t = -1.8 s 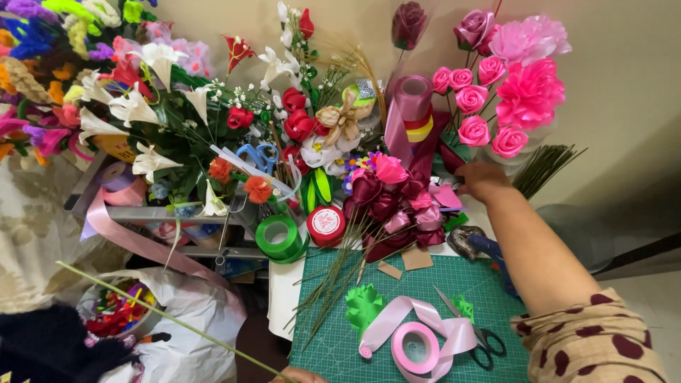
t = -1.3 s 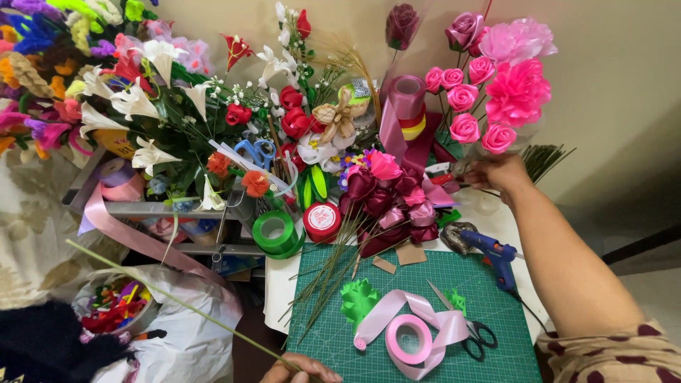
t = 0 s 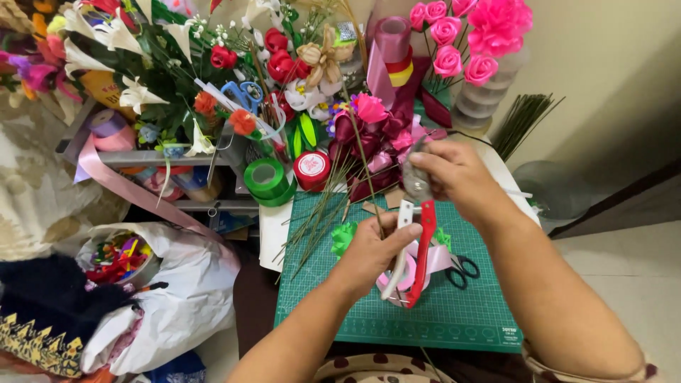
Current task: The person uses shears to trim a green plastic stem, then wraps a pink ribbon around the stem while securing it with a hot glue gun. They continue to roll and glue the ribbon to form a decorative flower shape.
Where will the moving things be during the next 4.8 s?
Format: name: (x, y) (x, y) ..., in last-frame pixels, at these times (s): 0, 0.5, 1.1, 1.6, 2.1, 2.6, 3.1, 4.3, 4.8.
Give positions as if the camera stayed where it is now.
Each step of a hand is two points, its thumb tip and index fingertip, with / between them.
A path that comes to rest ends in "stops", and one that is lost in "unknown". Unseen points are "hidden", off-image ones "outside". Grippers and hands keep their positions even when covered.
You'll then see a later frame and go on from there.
long green plastic stem: (377, 213) (335, 207) (322, 198) (315, 204) (331, 206) (332, 212) (327, 211) (333, 189) (345, 211)
red and white pruning shears: (415, 218) (361, 212) (360, 219) (354, 221) (361, 221) (365, 221) (358, 218) (385, 215) (434, 223)
left hand: (424, 231)/(425, 224) (362, 201)/(358, 221) (352, 201)/(388, 198) (347, 204)/(380, 221) (347, 215)/(396, 225) (365, 226)/(401, 248) (358, 220)/(390, 251) (400, 245)/(434, 245) (396, 255)/(428, 256)
right hand: (412, 155)/(421, 174) (411, 292)/(391, 274) (403, 282)/(382, 296) (401, 277)/(383, 277) (398, 283)/(383, 283) (401, 291)/(391, 263) (399, 283)/(386, 284) (416, 265)/(422, 221) (504, 274)/(472, 284)

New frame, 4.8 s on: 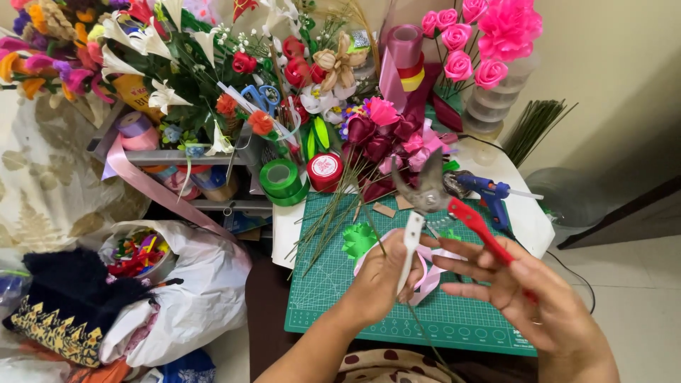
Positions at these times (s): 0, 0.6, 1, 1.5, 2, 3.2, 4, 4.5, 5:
long green plastic stem: (356, 202) (337, 229) (327, 242) (305, 263) (380, 273) (392, 240) (402, 239) (405, 243) (403, 245)
red and white pruning shears: (442, 213) (450, 248) (457, 271) (518, 282) (474, 276) (481, 287) (414, 285) stops
left hand: (405, 243)/(436, 247) (398, 264)/(441, 257) (354, 238)/(380, 192) (362, 229)/(369, 224) (412, 259)/(407, 247) (384, 242)/(383, 244) (384, 245)/(379, 248) (380, 250)/(375, 253) (378, 252)/(374, 255)
right hand: (509, 260)/(478, 271) (457, 322)/(430, 257) (489, 355)/(459, 266) (542, 368)/(477, 269) (467, 339)/(445, 264) (468, 345)/(461, 293) (420, 325)/(402, 294) (421, 323)/(401, 292) (415, 322)/(398, 299)

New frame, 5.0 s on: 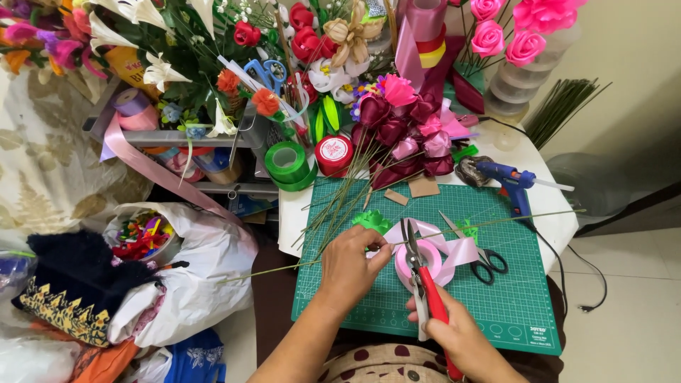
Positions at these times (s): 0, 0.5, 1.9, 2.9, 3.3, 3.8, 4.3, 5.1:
long green plastic stem: (415, 239) (400, 245) (385, 243) (387, 296) (396, 289) (398, 202) (360, 242) (344, 192)
red and white pruning shears: (422, 283) (415, 284) (390, 285) (414, 329) (428, 335) (481, 285) (651, 183) (548, 150)
left hand: (388, 246)/(383, 250) (396, 248)/(394, 247) (363, 255)/(364, 245) (419, 249)/(423, 259) (422, 247)/(425, 261) (391, 248)/(395, 256) (338, 316)/(342, 326) (319, 260)/(321, 277)
right hand: (424, 320)/(407, 294) (422, 321)/(404, 290) (394, 319)/(380, 289) (433, 373)/(396, 330) (438, 374)/(423, 355) (470, 347)/(449, 278) (624, 194)/(626, 173) (534, 188)/(551, 147)

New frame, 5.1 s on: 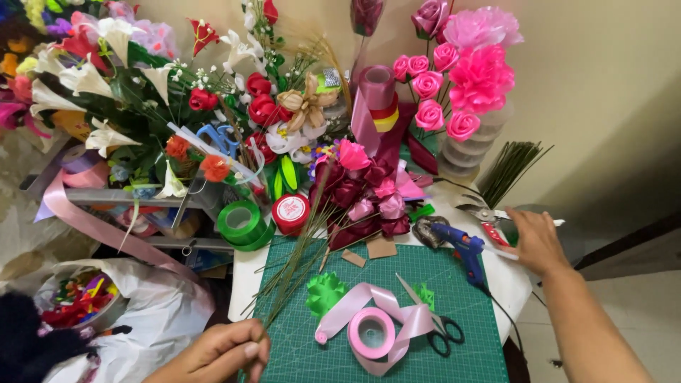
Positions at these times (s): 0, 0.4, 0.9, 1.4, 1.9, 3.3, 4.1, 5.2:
long green plastic stem: (293, 266) (290, 236) (305, 227) (218, 209) (251, 203) (328, 283) (468, 350) outside
red and white pruning shears: (495, 221) (466, 202) (458, 203) (459, 214) stops
left hand: (260, 346)/(263, 365) (255, 328)/(264, 337) (268, 307)/(278, 320) (228, 253)/(248, 262) (255, 210)/(274, 213) (328, 357)/(345, 345) outside (336, 344)/(323, 321)
right hand: (492, 249)/(505, 209) (467, 230)/(477, 192) (457, 230)/(462, 191) (609, 205)/(616, 187) (369, 321)/(350, 308) (444, 184)/(439, 179) (455, 348)/(432, 354) (497, 371)/(496, 364)

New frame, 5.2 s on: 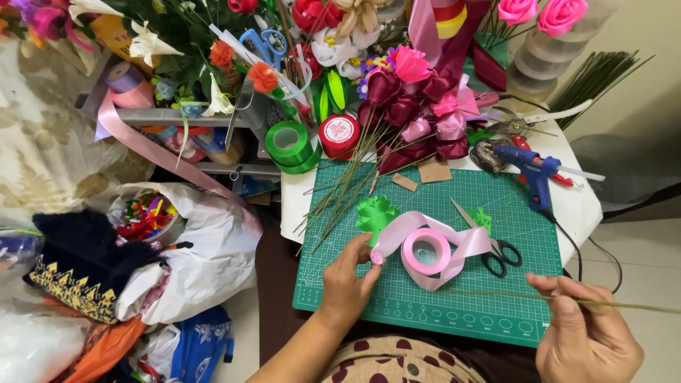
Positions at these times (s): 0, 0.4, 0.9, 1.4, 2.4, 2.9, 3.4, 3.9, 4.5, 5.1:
long green plastic stem: (553, 299) (525, 313) (523, 309) (524, 311) (529, 323) (527, 309) (529, 304) (476, 305) (435, 306) (431, 305)
light pink satin ribbon: (429, 245) (431, 248) (437, 253) (438, 253) (443, 260) (443, 262) (445, 262) (433, 264) (427, 248) (429, 246)
left hand: (383, 260)/(370, 238) (388, 274)/(366, 251) (390, 280)/(371, 259) (390, 281)/(374, 260) (398, 288)/(387, 260) (397, 293)/(388, 263) (395, 291)/(396, 284) (369, 252)/(368, 239) (373, 241)/(370, 242) (380, 244)/(379, 245)
right hand: (561, 287)/(561, 281) (589, 321)/(580, 314) (553, 308)/(549, 303) (549, 309)/(546, 304) (542, 322)/(536, 313) (520, 309)/(529, 297) (510, 299)/(515, 280) (537, 282)/(546, 235) (424, 301)/(406, 276) (418, 298)/(404, 271)

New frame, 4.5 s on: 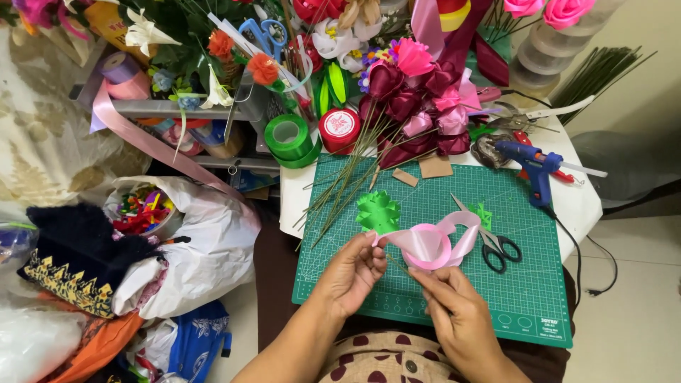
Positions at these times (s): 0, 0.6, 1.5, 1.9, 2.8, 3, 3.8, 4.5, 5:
long green plastic stem: (438, 300) (435, 299) (435, 299) (435, 299) (438, 300) (438, 300) (426, 292) stops
left hand: (376, 235)/(373, 236) (382, 238)/(381, 239) (383, 237)/(378, 242) (383, 240)/(376, 244) (380, 242)/(373, 242) (380, 244)/(379, 243) (390, 255)/(381, 246) (392, 258)/(369, 219) (392, 259)/(368, 225)

